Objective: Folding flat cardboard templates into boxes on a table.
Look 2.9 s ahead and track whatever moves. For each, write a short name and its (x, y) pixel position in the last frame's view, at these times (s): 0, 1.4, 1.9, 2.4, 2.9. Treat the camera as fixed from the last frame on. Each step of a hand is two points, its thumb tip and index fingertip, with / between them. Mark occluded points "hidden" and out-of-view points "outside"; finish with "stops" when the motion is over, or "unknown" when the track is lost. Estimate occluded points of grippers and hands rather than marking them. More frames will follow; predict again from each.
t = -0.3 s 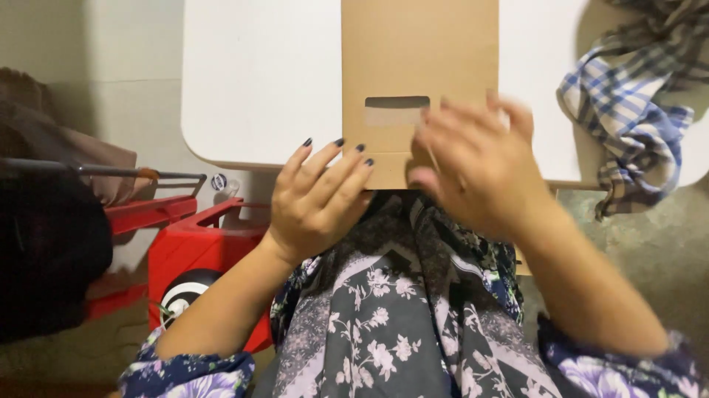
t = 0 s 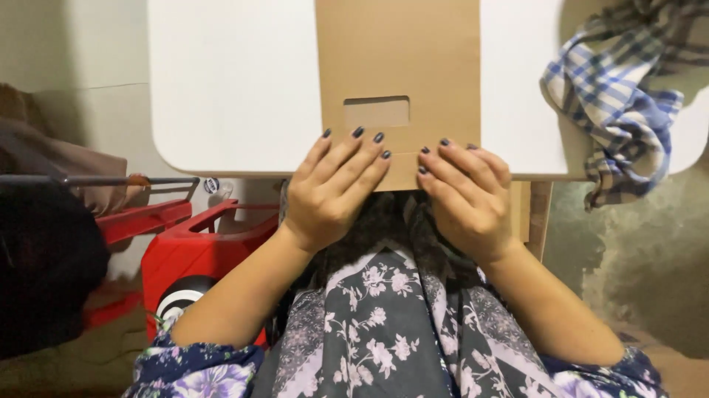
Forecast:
brown cardboard box template with window: (400, 72) (423, 69) (410, 93) (399, 99) (363, 122)
left hand: (381, 173)/(388, 158) (459, 181)/(456, 181) (443, 259)/(437, 176) (435, 234)/(425, 142) (393, 247)/(384, 179)
right hand: (421, 181)/(418, 179) (459, 190)/(461, 206) (452, 207)/(447, 172) (476, 88)/(465, 77) (464, 180)/(463, 198)

